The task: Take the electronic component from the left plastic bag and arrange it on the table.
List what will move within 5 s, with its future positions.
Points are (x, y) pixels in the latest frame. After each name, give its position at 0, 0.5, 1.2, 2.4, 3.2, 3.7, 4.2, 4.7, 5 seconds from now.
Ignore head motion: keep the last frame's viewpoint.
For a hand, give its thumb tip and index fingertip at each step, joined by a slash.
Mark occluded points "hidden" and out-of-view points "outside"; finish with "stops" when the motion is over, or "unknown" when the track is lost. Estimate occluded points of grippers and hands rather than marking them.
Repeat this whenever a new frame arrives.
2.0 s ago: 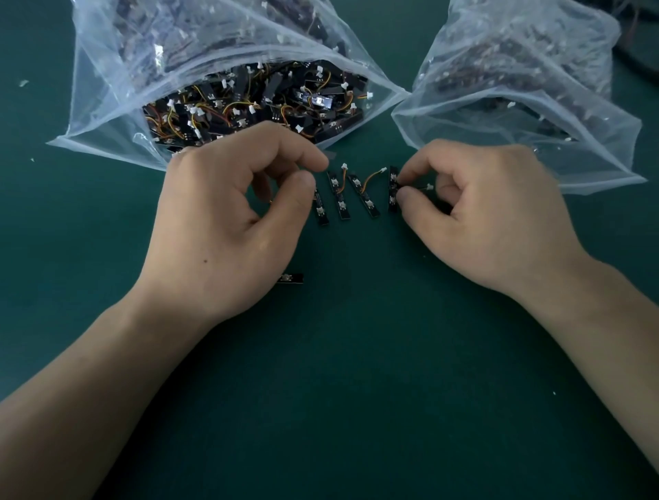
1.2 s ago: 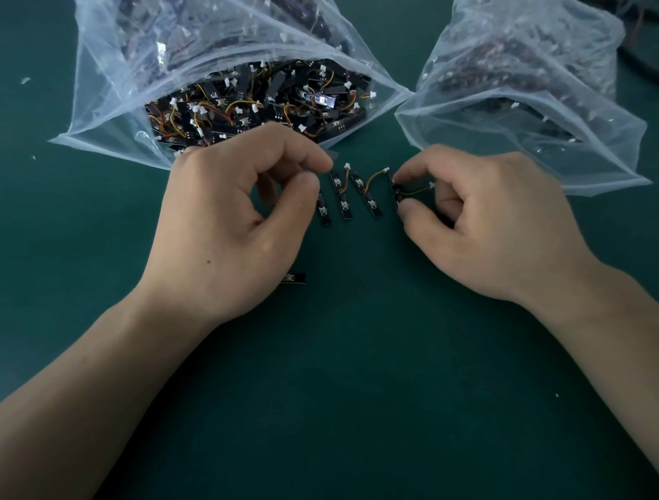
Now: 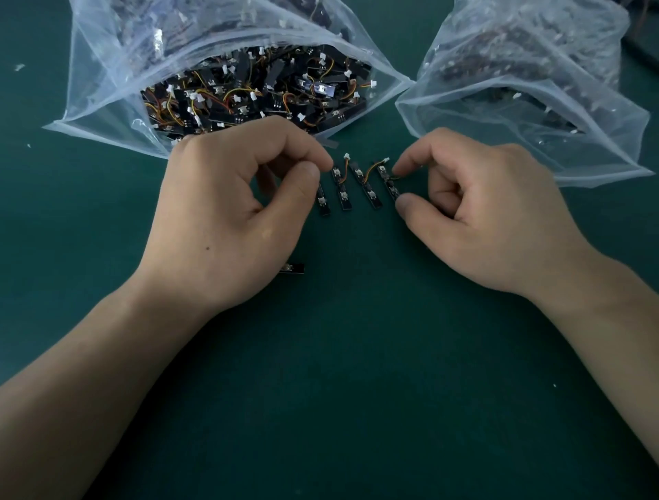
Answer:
black circuit strip with orange wire: (289, 268) (289, 268) (312, 274) stops
black circuit strip with orange wire: hidden hidden hidden hidden hidden hidden (338, 113) (385, 233) (386, 249)
left hand: (301, 162)/(325, 165) (258, 142)/(289, 146) (242, 131)/(276, 131) (253, 125)/(242, 69) (214, 133)/(264, 127) (216, 117)/(261, 112) (226, 106)/(281, 108) (271, 127)/(301, 128) (291, 140)/(322, 143)
right hand: (404, 199)/(399, 179) (375, 219)/(369, 199) (341, 266)/(337, 256) (335, 254)/(340, 256) (340, 244)/(339, 226) (299, 137)/(307, 183) (376, 109)/(365, 108) (381, 235)/(377, 223) (405, 195)/(397, 216)

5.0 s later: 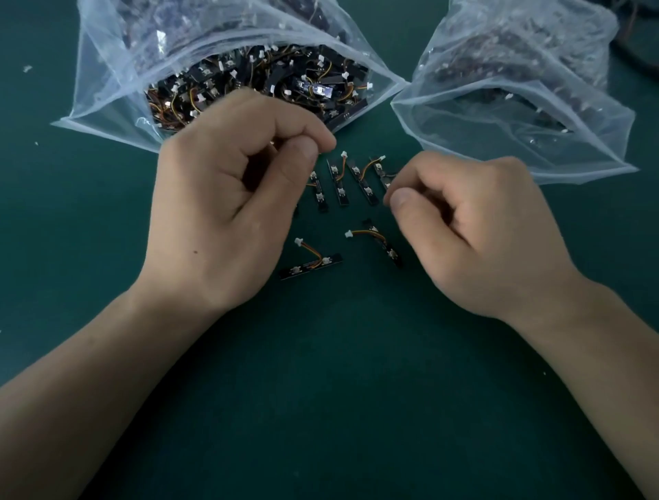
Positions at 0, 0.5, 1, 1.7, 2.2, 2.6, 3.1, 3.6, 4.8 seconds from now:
black circuit strip with orange wire: (311, 266) (311, 266) (311, 266) (337, 261) stops
black circuit strip with orange wire: (383, 242) (370, 232) (399, 256) stops
black circuit strip with orange wire: hidden (313, 141) (300, 193) (286, 254) stops
left hand: (291, 137)/(321, 140) (300, 124)/(302, 113) (323, 205)/(317, 205) (296, 173)/(298, 189) (326, 126)/(318, 102) (294, 61)/(288, 41) (292, 79)/(283, 85) (275, 96)/(281, 63) (323, 105)/(314, 133)
right hand: (400, 190)/(394, 211) (378, 233)/(385, 238) (356, 242)/(355, 227) (347, 258)/(389, 268) (346, 263)/(388, 272) (341, 264)/(385, 272) stops

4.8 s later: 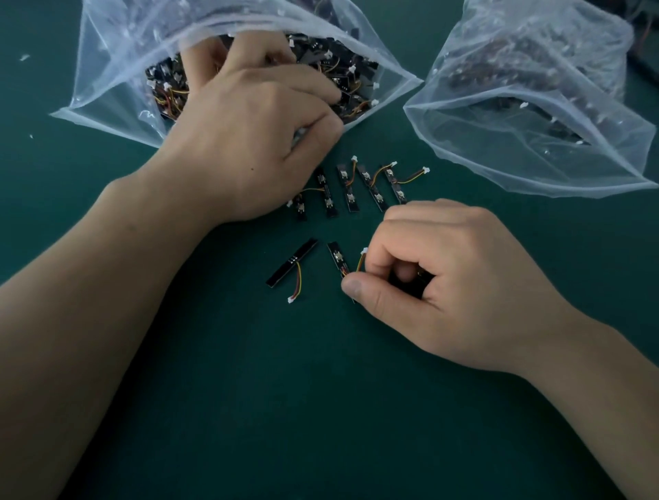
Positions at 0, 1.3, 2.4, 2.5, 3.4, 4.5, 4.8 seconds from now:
black circuit strip with orange wire: (413, 269) (413, 269) (410, 266) (410, 266) (396, 283) (396, 273) (398, 263)
black circuit strip with orange wire: hidden (397, 186) (426, 238) (426, 241) (434, 249) (431, 253) (426, 251)
left hand: (335, 108)/(322, 136) (357, 181)/(354, 172) unknown
right hand: (350, 272)/(390, 283) (414, 189)/(408, 181) (429, 237)/(467, 254) (426, 233)/(467, 253) (440, 205)/(424, 211) (447, 254)/(417, 236) (432, 225)/(424, 223)

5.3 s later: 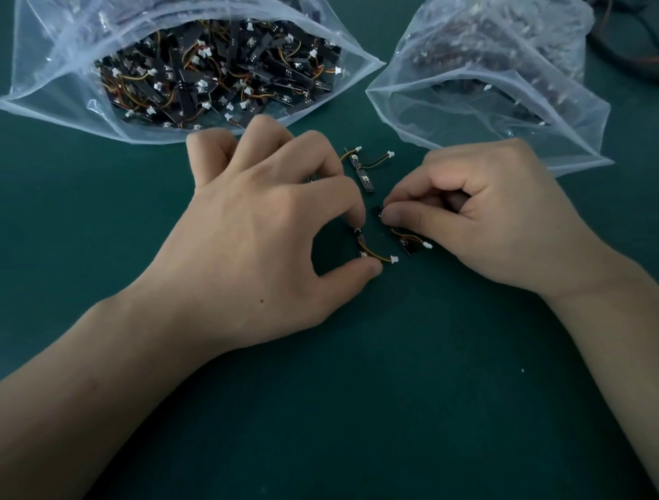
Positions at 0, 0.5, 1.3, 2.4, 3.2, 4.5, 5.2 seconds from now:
black circuit strip with orange wire: (304, 251) (304, 251) (304, 251) (341, 245) (333, 237) stops
black circuit strip with orange wire: hidden hidden hidden hidden hidden (314, 254) (306, 283)
left hand: (382, 260)/(354, 230) (387, 254)/(353, 223) (351, 174)/(334, 179) (341, 237)/(335, 249) (252, 199)/(266, 213) (295, 274)/(281, 256) (273, 227)/(288, 209)
right hand: (383, 212)/(389, 212) (383, 206)/(396, 214) (393, 188)/(404, 198) (392, 188)/(402, 200) (390, 190)/(401, 200) (391, 191)/(401, 203) (394, 190)/(399, 192)

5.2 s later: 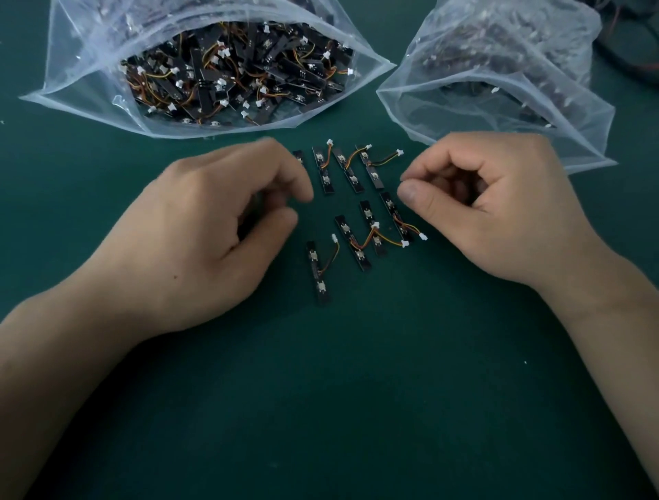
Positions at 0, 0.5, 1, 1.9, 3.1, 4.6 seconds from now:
black circuit strip with orange wire: (317, 272) (317, 254) (314, 237) (319, 241) stops
left hand: (287, 217)/(301, 200) (340, 280)/(313, 228) (341, 260)/(312, 218) (241, 137)/(230, 118) (239, 129)/(198, 74) (217, 257)/(237, 246)
right hand: (403, 185)/(407, 188) (358, 255)/(352, 223) (360, 217)/(358, 192) (385, 219)/(383, 171) (382, 211)/(375, 173) (382, 213)/(376, 181)

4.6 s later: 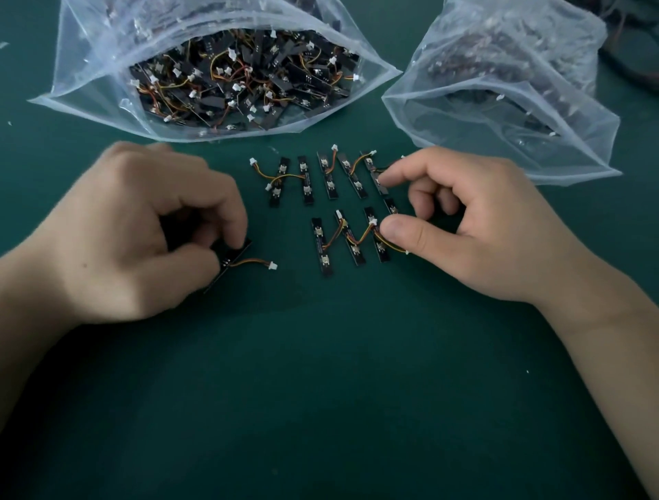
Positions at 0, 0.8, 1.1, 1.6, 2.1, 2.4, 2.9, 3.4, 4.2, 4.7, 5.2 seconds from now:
black circuit strip with orange wire: (227, 265) (284, 231) (286, 229) (278, 246) stops
left hand: (222, 263)/(242, 251) (260, 266)/(265, 253) (256, 239)/(287, 215) (290, 269)/(276, 238) (242, 194)/(246, 195) (252, 195)/(261, 206) (252, 188)/(262, 202) (248, 163)/(249, 194) (247, 157)/(241, 188) (247, 159)/(218, 197) (246, 152)/(219, 200)
right hand: (387, 220)/(381, 187) (384, 222)/(380, 191) (385, 222)/(380, 191) (385, 222)/(382, 192) (406, 184)/(395, 183) (407, 186)/(394, 187) (405, 186)/(394, 187) (417, 150)/(405, 169) (419, 148)/(424, 185) (432, 129)/(443, 184) (455, 176)/(416, 154)

